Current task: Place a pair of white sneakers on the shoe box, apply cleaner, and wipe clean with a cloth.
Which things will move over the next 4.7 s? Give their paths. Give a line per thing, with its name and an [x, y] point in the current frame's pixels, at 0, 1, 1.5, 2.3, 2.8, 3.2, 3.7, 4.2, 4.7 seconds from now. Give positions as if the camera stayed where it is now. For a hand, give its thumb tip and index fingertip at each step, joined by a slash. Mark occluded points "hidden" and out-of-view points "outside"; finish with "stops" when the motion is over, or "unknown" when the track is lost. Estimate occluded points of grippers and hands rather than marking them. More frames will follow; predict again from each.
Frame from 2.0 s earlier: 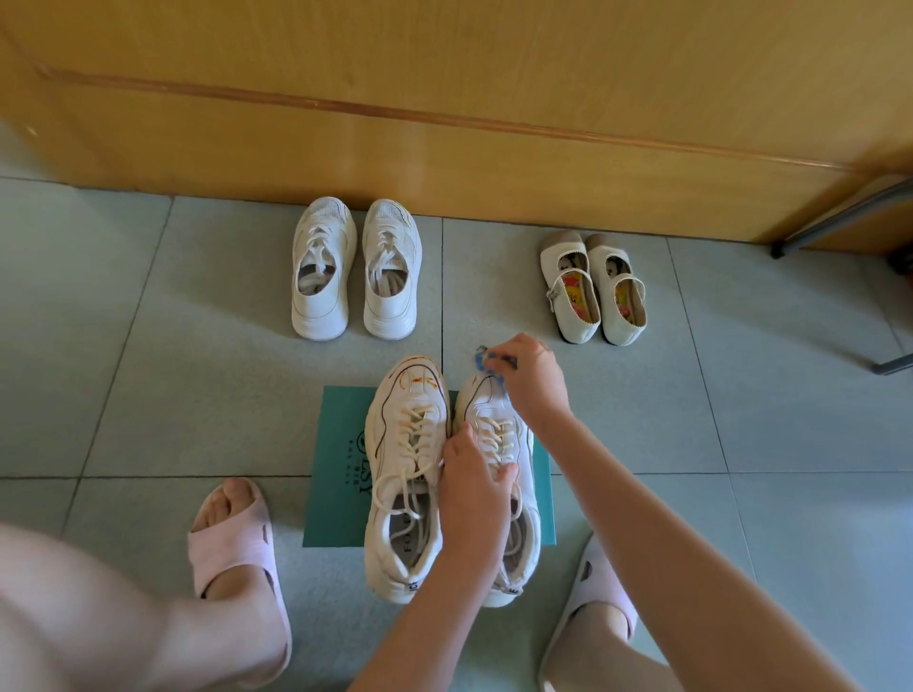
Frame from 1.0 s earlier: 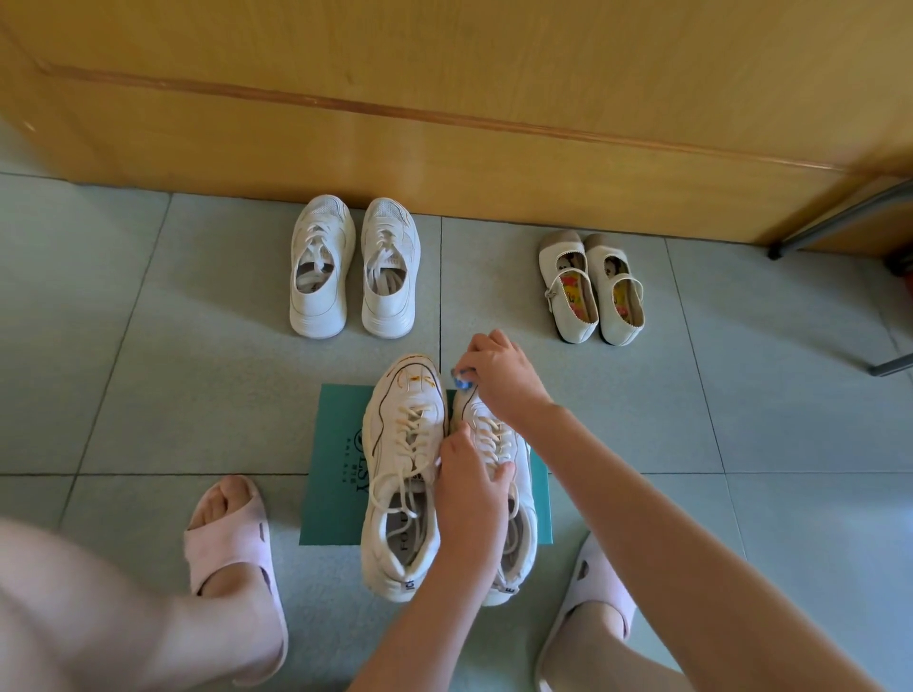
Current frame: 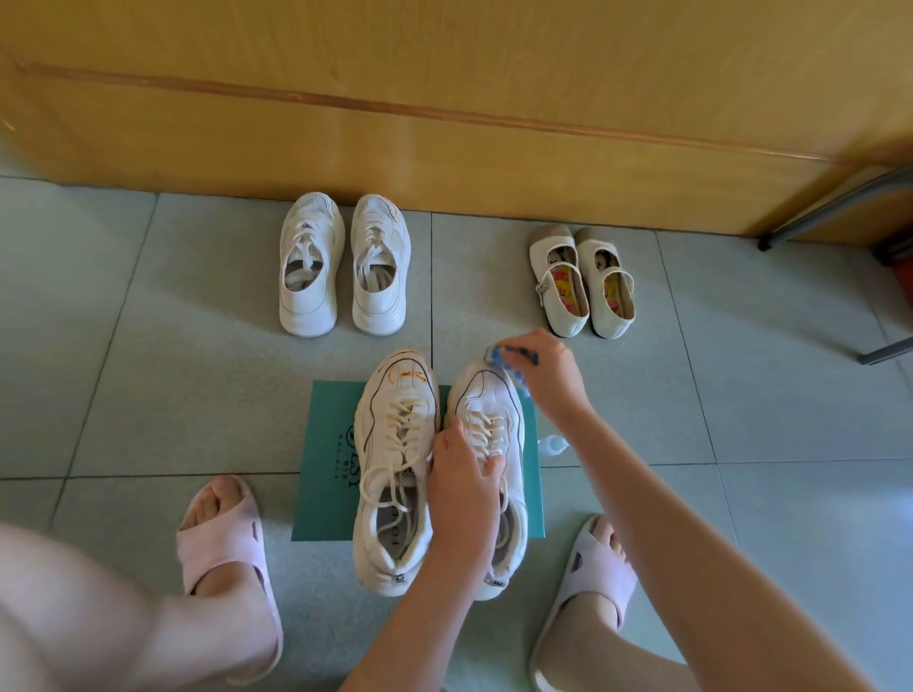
blue and white cloth: [506, 364] [500, 368] [508, 376] [483, 363] [555, 376] [480, 357] [522, 391] [508, 356] [471, 358]
right hand: [510, 348]/[501, 342] [514, 355]/[510, 336] [500, 386]/[497, 358] [476, 374]/[474, 352] [552, 380]/[549, 361] [476, 362]/[472, 353] [521, 390]/[513, 382] [505, 361]/[500, 348] [475, 350]/[467, 349]

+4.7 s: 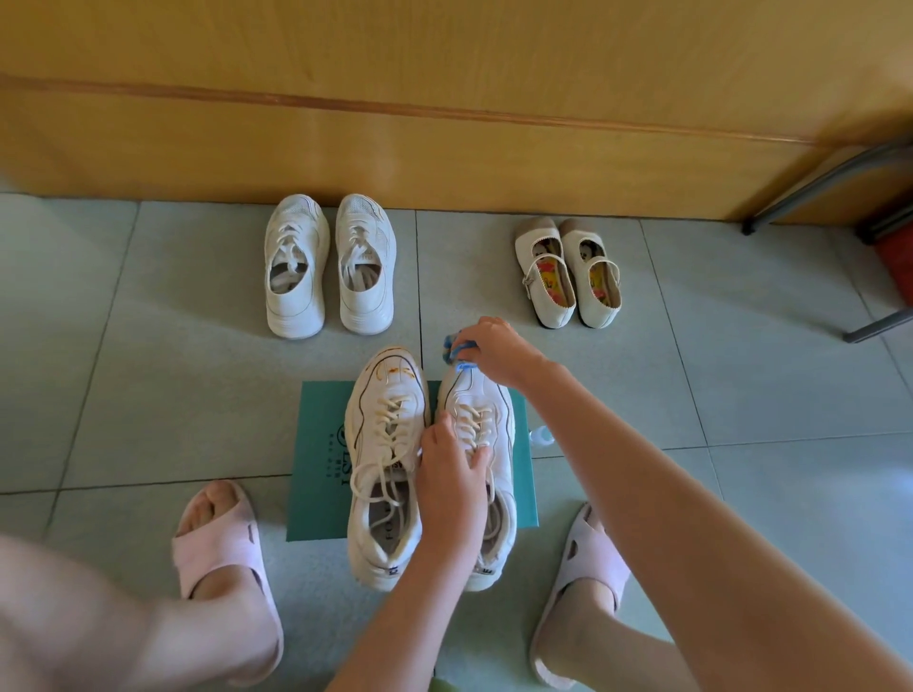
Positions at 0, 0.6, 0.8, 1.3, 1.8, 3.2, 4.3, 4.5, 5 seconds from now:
blue and white cloth: [458, 352] [509, 387] [518, 409] [539, 386] [515, 418] [519, 499] [496, 426] [449, 399] [474, 341]
white sneaker with black trim: [484, 448] [484, 449] [485, 449] [488, 452] [482, 454] [484, 470] [479, 493] [479, 493] [476, 474]
left hand: [484, 435]/[443, 401] [484, 437]/[448, 410] [483, 436]/[443, 408] [501, 439]/[444, 404] [489, 451]/[454, 418] [479, 449]/[450, 419] [488, 389]/[498, 387] [447, 365]/[447, 368] [484, 338]/[483, 314]
right hand: [461, 344]/[454, 343] [504, 388]/[501, 389] [508, 408]/[509, 416] [533, 388]/[529, 386] [512, 416]/[513, 404] [512, 499]/[515, 478] [482, 426]/[497, 412] [476, 409]/[481, 386] [482, 455]/[514, 413]

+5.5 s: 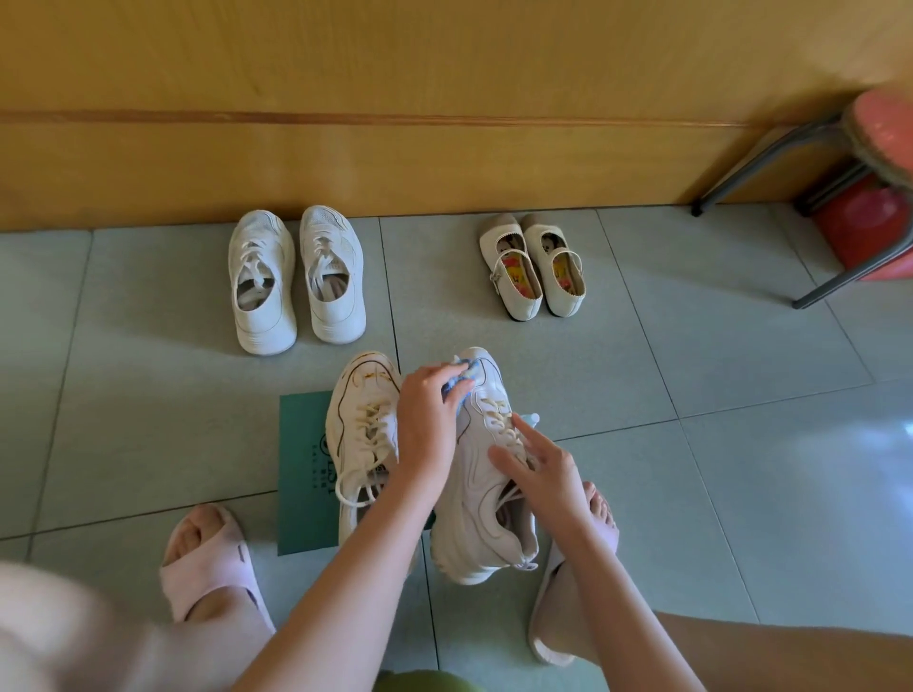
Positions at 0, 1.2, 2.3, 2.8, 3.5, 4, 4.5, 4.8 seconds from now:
blue and white cloth: [459, 377] [482, 432] [461, 425] [464, 404] [509, 430] [491, 487] [496, 544] [492, 587]
white sneaker with black trim: [479, 464] [488, 470] [490, 466] [492, 468] [501, 468] [484, 460] stops
left hand: [471, 380]/[465, 363] [485, 435]/[483, 412] [460, 424]/[456, 411] [459, 391]/[455, 377] [508, 428]/[505, 410] [495, 487]/[493, 465] [499, 547]/[494, 520] [495, 581]/[492, 560]
right hand: [490, 450]/[507, 412] [495, 452]/[509, 416] [508, 451]/[514, 418] [516, 454]/[517, 426] [525, 453]/[518, 428] [515, 446]/[510, 422] [514, 443]/[512, 420] [509, 440]/[509, 418]

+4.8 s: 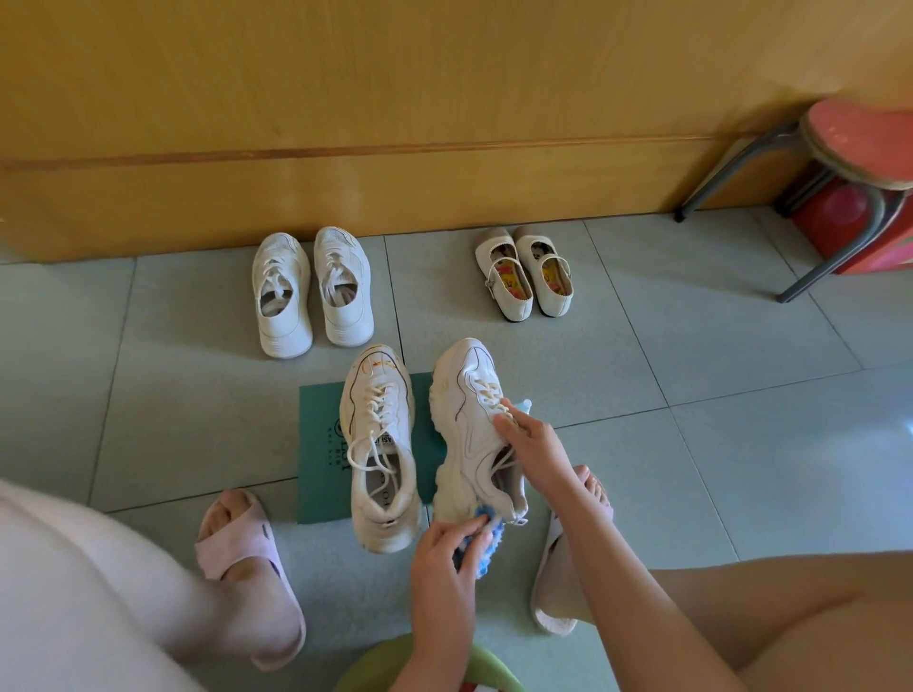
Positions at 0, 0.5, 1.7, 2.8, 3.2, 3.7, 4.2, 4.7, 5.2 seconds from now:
blue and white cloth: [485, 538] [457, 527] [431, 359] [376, 347] [388, 364] [379, 340] [383, 375] [351, 358] [362, 361]
white sneaker with black trim: [472, 435] [462, 438] [455, 448] stops
left hand: [487, 532]/[485, 515] [455, 512]/[456, 492] [398, 405]/[344, 394] [375, 420]/[357, 403] [381, 417]/[357, 403] [378, 407]/[355, 402] stops
right hand: [497, 412]/[499, 396] [477, 414]/[482, 395] [435, 352]/[438, 345] [378, 343]/[376, 338] [396, 365]/[388, 356] [386, 338]/[374, 329] [393, 369]/[380, 365] [346, 340]/[363, 364] [358, 372]/[353, 358]

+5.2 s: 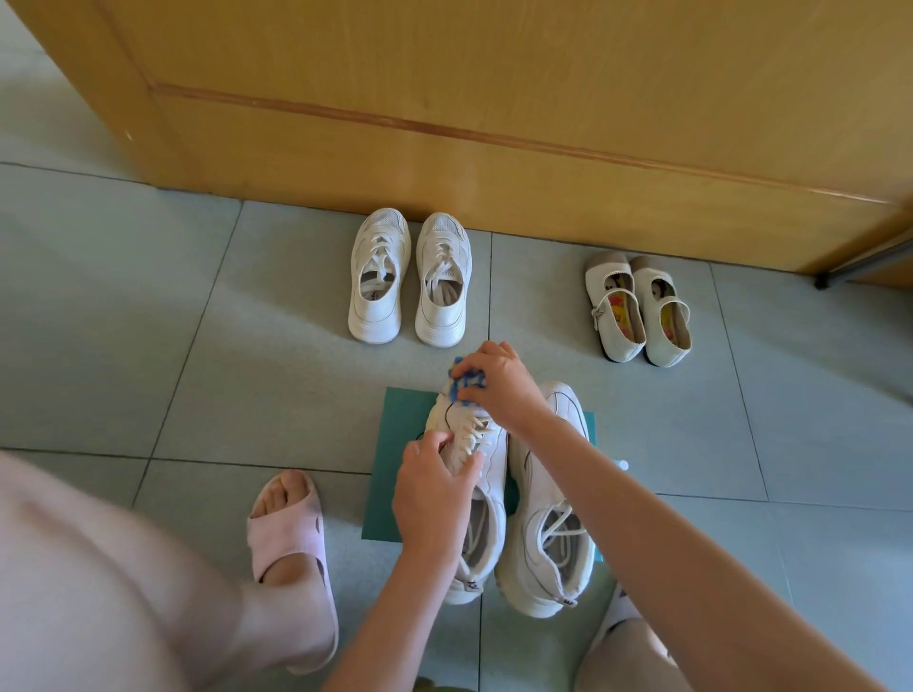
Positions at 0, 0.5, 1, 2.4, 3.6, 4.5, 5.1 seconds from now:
blue and white cloth: [465, 380] [477, 357] [442, 397] [503, 370] [464, 374] [493, 404] [478, 372]
left hand: [479, 443]/[452, 431] [477, 444]/[453, 434] [477, 443]/[452, 436] [471, 444]/[452, 432] [470, 443]/[449, 431] [450, 443]/[433, 429] [463, 444]/[447, 432]
right hand: [459, 391]/[455, 373] [483, 354]/[478, 354] [434, 376]/[436, 371] [516, 356]/[501, 343] [463, 369]/[459, 365] [493, 408]/[484, 394] [489, 377]/[478, 372]

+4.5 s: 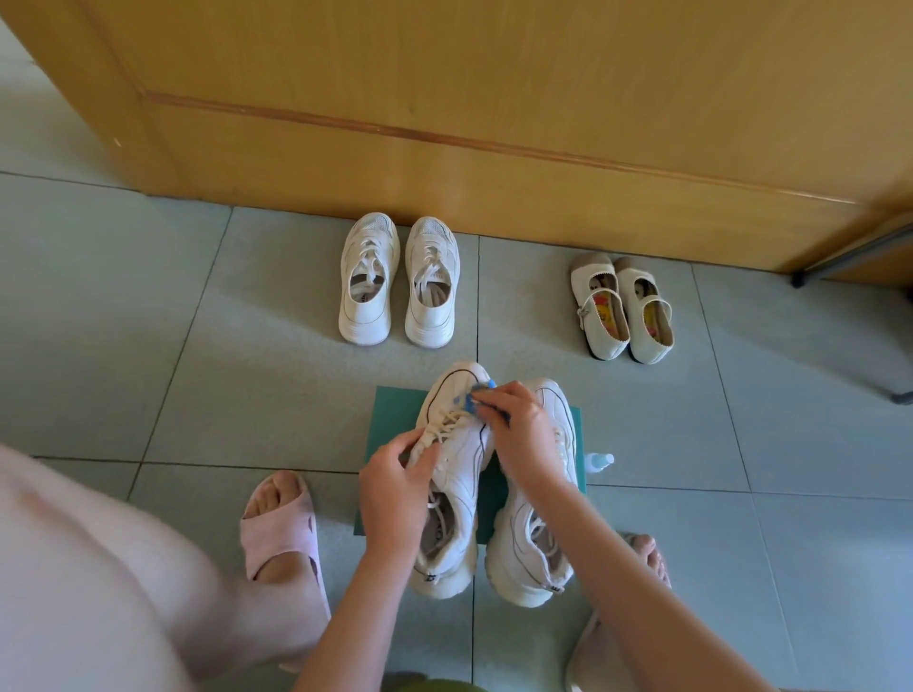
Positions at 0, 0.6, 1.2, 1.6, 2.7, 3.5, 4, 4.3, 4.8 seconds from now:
blue and white cloth: [481, 399] [466, 370] [453, 385] [478, 366] [459, 368] [436, 480] [447, 557] [469, 412] [437, 502]
white sneaker with black trim: [452, 474] [456, 477] [440, 476] [444, 476] [431, 474] [424, 466] [425, 474] [430, 480] [426, 474]
left hand: [439, 437]/[423, 425] [451, 438]/[437, 427] [426, 436]/[418, 430] [431, 440]/[419, 431] [406, 437]/[404, 428] [391, 436]/[386, 432] [396, 436]/[389, 429] [408, 439]/[406, 431] [397, 438]/[396, 436]
right hand: [480, 403]/[472, 391] [477, 375]/[466, 370] [459, 392]/[447, 381] [475, 367]/[472, 353] [460, 375]/[456, 362] [438, 502]/[435, 468] [454, 551]/[440, 530] [473, 423]/[475, 396] [445, 522]/[435, 488]

